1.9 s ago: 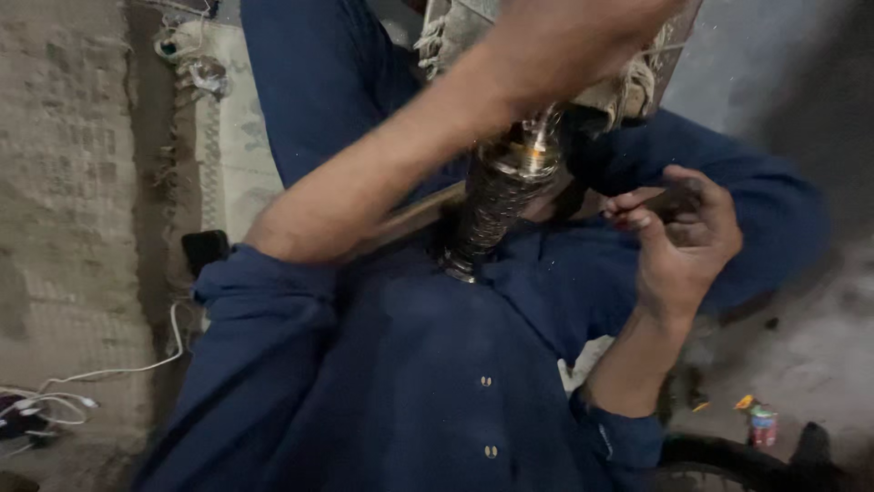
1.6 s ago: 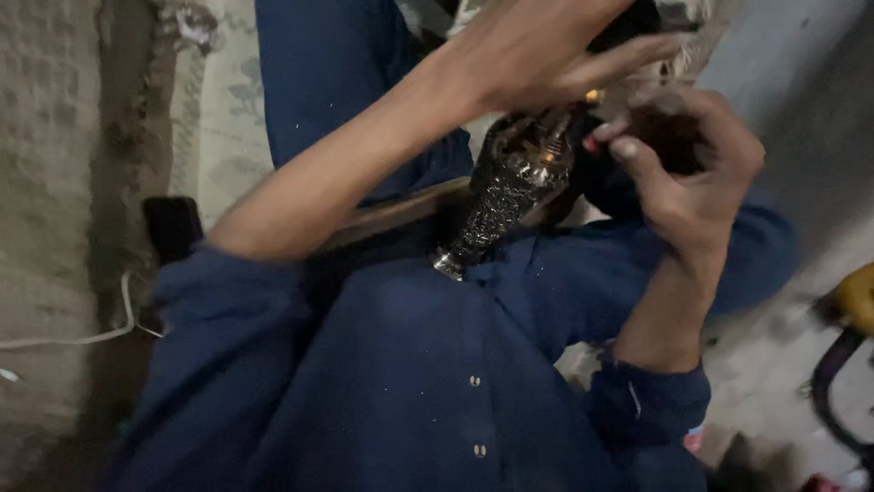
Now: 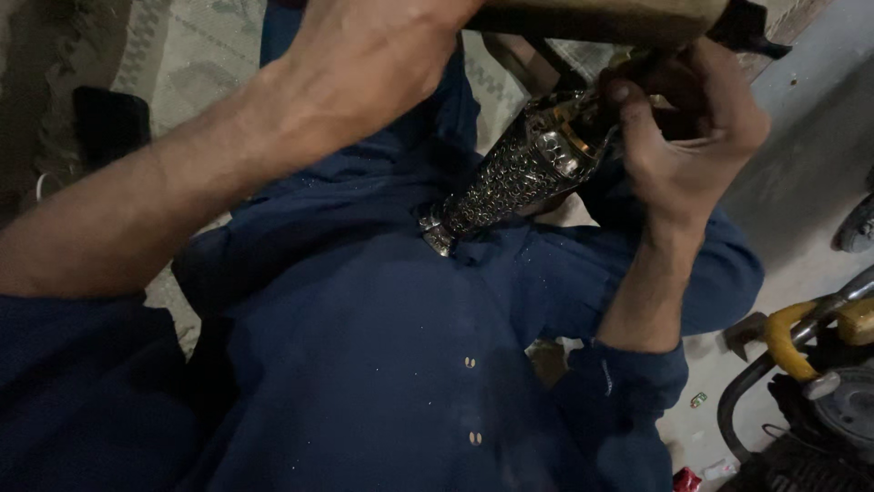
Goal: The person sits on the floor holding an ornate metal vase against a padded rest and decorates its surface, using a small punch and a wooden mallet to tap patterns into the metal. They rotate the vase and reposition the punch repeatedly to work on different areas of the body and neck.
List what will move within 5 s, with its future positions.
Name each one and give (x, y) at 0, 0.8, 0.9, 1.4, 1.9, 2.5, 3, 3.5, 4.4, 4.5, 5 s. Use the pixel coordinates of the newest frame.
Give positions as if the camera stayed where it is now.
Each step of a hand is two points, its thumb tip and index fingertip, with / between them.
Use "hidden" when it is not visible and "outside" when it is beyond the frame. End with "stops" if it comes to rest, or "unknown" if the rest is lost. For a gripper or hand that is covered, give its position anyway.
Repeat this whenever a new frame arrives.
wooden stick mallet: (533, 16) (472, 10) (492, 14) hidden hidden (444, 76) hidden hidden (590, 51) (588, 56) (579, 43)
small metal punch: (639, 71) (635, 64) (636, 66) (636, 69) (613, 76) (635, 109) (655, 120) (664, 120) (680, 121) (678, 121) (705, 116)
left hand: (445, 24)/(476, 1) (455, 4)/(446, 12) (452, 5)/(448, 14) (466, 7)/(466, 15) (451, 32)/(442, 46) (460, 101)/(469, 68) (506, 90)/(496, 99) (502, 70)/(492, 84) (547, 52)/(608, 30) (548, 53)/(618, 34) (556, 72)/(632, 14)
right hand: (634, 85)/(670, 37) (624, 77)/(653, 39) (628, 83)/(655, 39) (631, 78)/(656, 43) (619, 91)/(636, 63) (629, 115)/(663, 94) (643, 119)/(676, 103) unknown

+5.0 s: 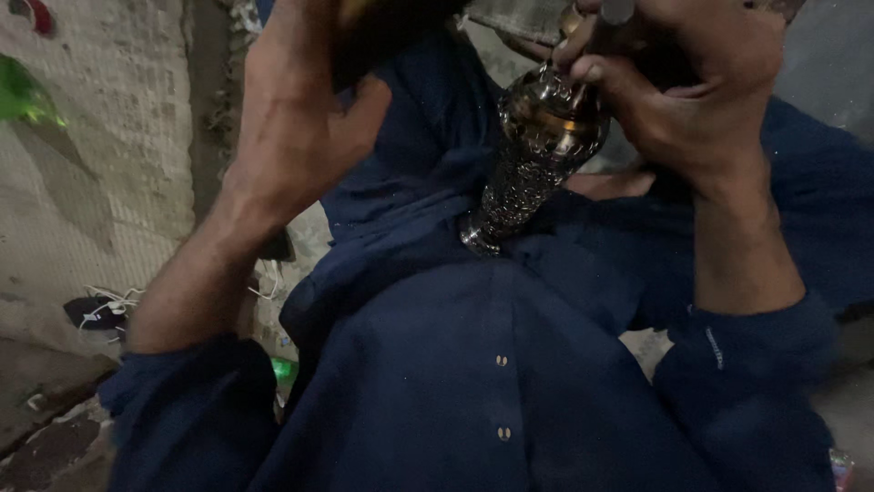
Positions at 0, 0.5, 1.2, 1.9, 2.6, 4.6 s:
ornate metal vase: (552, 126) (552, 126) (536, 149) (555, 143) stops
wooden stick mallet: (376, 27) (399, 34) (394, 76) (374, 42) (346, 72) (403, 32)
small metal punch: (604, 38) (556, 46) (673, 102) (506, 40) (447, 45) (487, 70)
left hand: (365, 71)/outside (352, 89)/outside outside outside (298, 148)/(270, 48) (308, 81)/(311, 49)
right hand: (581, 68)/(594, 26) (580, 58)/(596, 16) (641, 91)/(684, 49) (491, 49)/outside (446, 68)/(432, 23) (497, 89)/(481, 45)

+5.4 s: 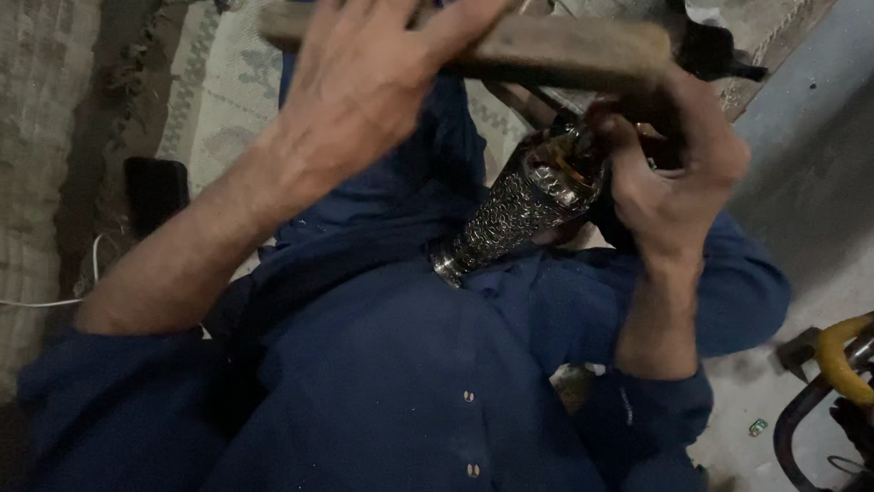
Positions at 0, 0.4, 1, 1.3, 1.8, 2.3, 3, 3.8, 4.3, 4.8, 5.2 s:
ornate metal vase: (557, 175) (557, 175) (557, 175) (557, 175) (557, 175) (557, 175) (557, 175) (557, 175) (551, 197) (562, 175) (570, 156)
wooden stick mallet: (471, 44) (439, 91) (474, 115) (496, 86) (575, 88) (564, 88) (557, 76) (521, 58) (826, 84) (634, 29) outside
small metal punch: (608, 109) (664, 122) (670, 149) (680, 144) (675, 143) (680, 139) (686, 138) (721, 120) (736, 162) (664, 83) (670, 40)
left hand: (405, 52)/(473, 4) (396, 140)/(435, 55) (438, 171)/(454, 104) (489, 131)/(508, 45) (477, 122)/(568, 62) (478, 108)/(574, 52) (474, 90)/(583, 28) (467, 85)/(541, 13) (831, 42)/outside unknown
right hand: (620, 117)/(644, 71) (653, 127)/(675, 96) (646, 154)/(676, 131) (655, 157)/(698, 128) (654, 155)/(706, 121) (663, 156)/(697, 124) (679, 149)/(710, 118) (713, 145)/(754, 111) (717, 165)/(758, 144) (636, 95)/(683, 61) (646, 50)/(680, 9)

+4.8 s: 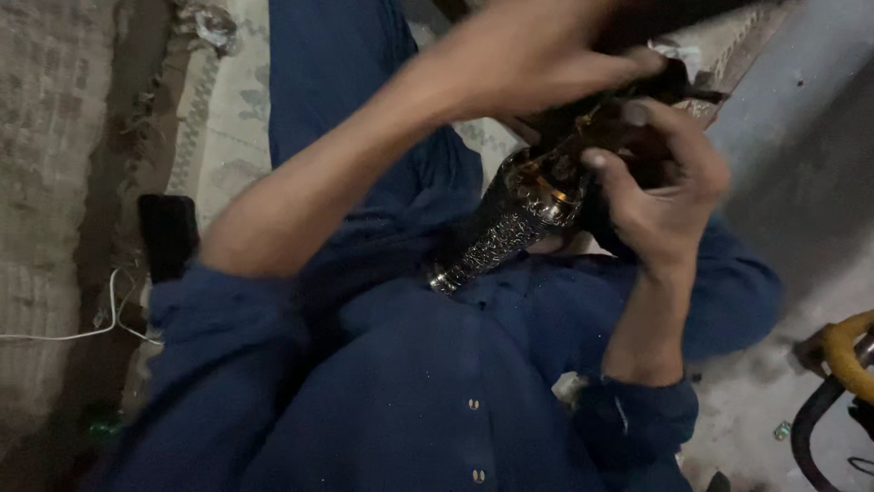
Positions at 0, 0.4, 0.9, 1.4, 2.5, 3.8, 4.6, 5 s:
ornate metal vase: (549, 204) (556, 185) stops
wooden stick mallet: (581, 93) (442, 63) (460, 53) (496, 23) (504, 39) (502, 101) (557, 93) (486, 81)
small metal punch: (617, 134) (614, 101) (593, 113) (619, 101) (620, 110) (663, 126) (676, 142) (679, 132)
right hand: (594, 145)/(632, 114) (596, 109)/(619, 77) (608, 122)/(628, 83) (602, 116)/(637, 70) (613, 114)/(635, 77) (640, 139)/(682, 104) (649, 148)/(695, 103) (652, 144)/(692, 107)

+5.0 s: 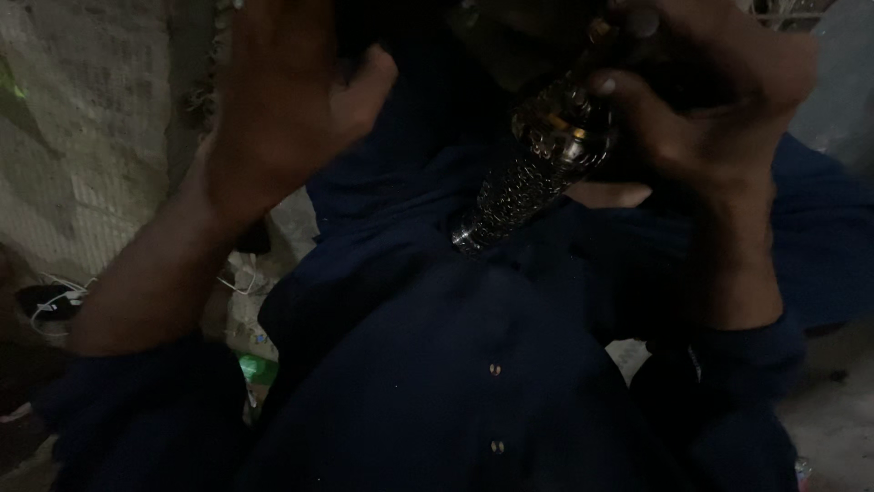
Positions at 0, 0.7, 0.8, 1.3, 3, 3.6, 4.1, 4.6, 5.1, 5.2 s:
wooden stick mallet: (382, 21) (469, 10) (449, 7) outside hidden (381, 27) outside outside outside outside
small metal punch: (625, 46) (627, 56) (632, 50) (643, 18) outside outside outside outside outside outside
left hand: (339, 29)/outside (346, 28)/outside (340, 17)/outside (383, 37)/outside unknown
right hand: (599, 67)/(630, 8) (610, 67)/(634, 8) (607, 63)/(635, 4) (596, 55)/(626, 3) (536, 19)/outside (547, 20)/outside (550, 2)/outside outside outside (552, 0)/outside

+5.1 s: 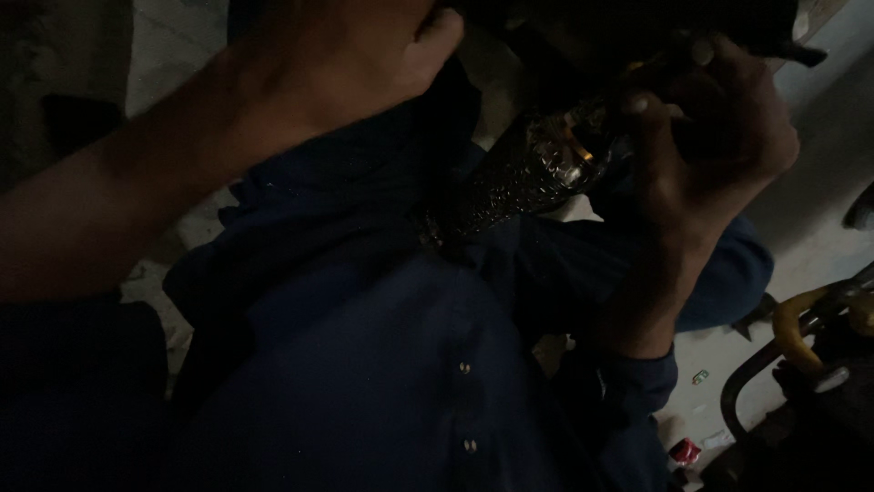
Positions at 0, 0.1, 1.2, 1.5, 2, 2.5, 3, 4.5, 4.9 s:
wooden stick mallet: (564, 15) (573, 13) hidden hidden (407, 73) hidden hidden (586, 60) (453, 41)
small metal punch: (672, 71) (662, 79) (691, 69) (691, 85) (692, 108) (701, 120) (692, 130) (697, 132) (696, 114)
left hand: (449, 14)/(412, 45) (446, 16)/(412, 46) (446, 24)/(441, 17) (426, 26)/(396, 52) (441, 88)/(446, 63) unknown
right hand: (640, 87)/(691, 49) (638, 88)/(677, 56) (651, 92)/(701, 48) (644, 105)/(681, 54) (652, 123)/(734, 87) (651, 132)/(730, 80) (656, 136)/(719, 88) (681, 141)/(709, 108) (664, 138)/(709, 107)

